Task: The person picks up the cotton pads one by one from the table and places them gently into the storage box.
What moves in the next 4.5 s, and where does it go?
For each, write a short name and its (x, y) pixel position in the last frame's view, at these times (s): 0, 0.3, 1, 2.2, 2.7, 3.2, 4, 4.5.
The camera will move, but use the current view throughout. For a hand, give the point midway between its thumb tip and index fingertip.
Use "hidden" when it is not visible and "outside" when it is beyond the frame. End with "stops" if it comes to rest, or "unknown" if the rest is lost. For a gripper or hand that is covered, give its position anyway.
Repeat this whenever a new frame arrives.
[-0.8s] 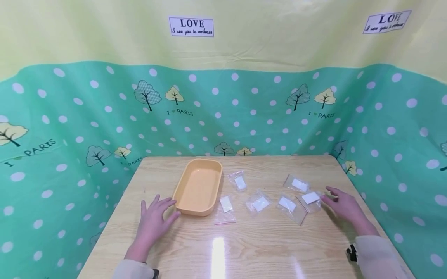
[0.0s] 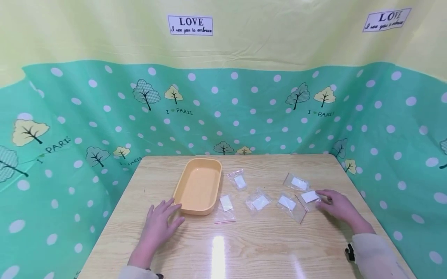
white cotton pad in clear bag: (309, 198) (309, 197) (310, 198) (311, 188) (298, 181) (290, 179) (282, 179) (271, 179)
right hand: (315, 200) (314, 200) (318, 202) (319, 189) (306, 183) (298, 181) (290, 182) (278, 182)

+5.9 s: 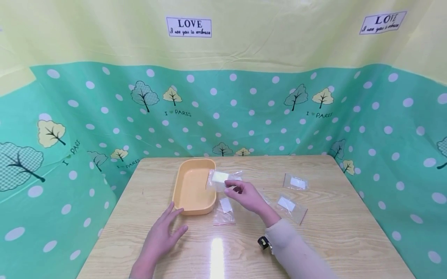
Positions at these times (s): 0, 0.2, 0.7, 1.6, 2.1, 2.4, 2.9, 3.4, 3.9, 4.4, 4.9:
white cotton pad in clear bag: (219, 178) (211, 184) (201, 191) (202, 198) stops
right hand: (222, 188) (213, 193) (202, 202) (200, 206) (200, 207) (200, 207) (201, 206) (223, 200) (288, 180) (300, 182) (299, 186)

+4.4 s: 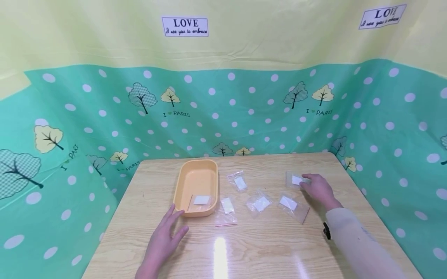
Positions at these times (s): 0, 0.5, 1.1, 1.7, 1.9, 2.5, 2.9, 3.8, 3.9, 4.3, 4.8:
white cotton pad in clear bag: (298, 181) (297, 181) (297, 181) (297, 181) (297, 181) (297, 180) (297, 180) (297, 180) (297, 180) (290, 175) (254, 165)
right hand: (301, 180) (301, 184) (301, 186) (301, 185) (300, 185) (300, 184) (301, 184) (302, 184) (301, 185) (294, 177) (256, 170)

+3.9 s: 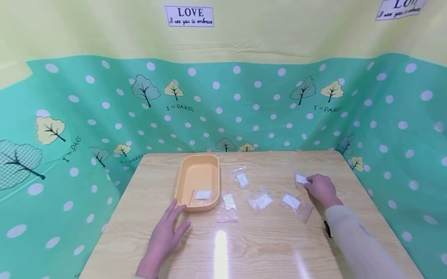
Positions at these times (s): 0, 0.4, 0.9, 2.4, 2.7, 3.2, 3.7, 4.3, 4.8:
white cotton pad in clear bag: (302, 179) (294, 173) (257, 162) (199, 196) stops
right hand: (306, 184) (298, 176) (260, 167) (200, 196) (200, 195) (231, 180) (279, 176) (292, 188) (291, 201)

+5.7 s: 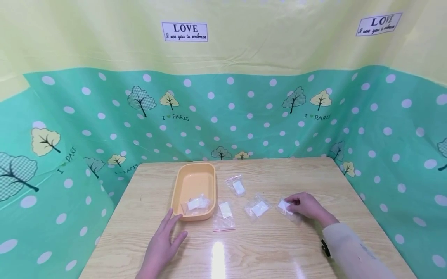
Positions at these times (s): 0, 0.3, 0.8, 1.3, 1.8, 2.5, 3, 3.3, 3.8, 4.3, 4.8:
white cotton pad in clear bag: (286, 207) (286, 207) (286, 207) (286, 207) (285, 205) (240, 182) (213, 180) (201, 184) stops
right hand: (285, 206) (286, 206) (285, 206) (285, 205) (286, 202) (242, 181) (213, 183) (211, 189) (211, 193) (211, 199) (239, 199)

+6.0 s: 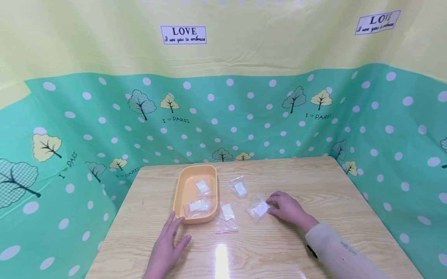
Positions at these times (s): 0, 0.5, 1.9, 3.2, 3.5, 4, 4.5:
white cotton pad in clear bag: (261, 208) (261, 209) (260, 209) (260, 209) (256, 205) (238, 194) (214, 198)
right hand: (266, 208) (264, 205) (264, 211) (264, 210) (260, 205) (242, 194) (217, 198)

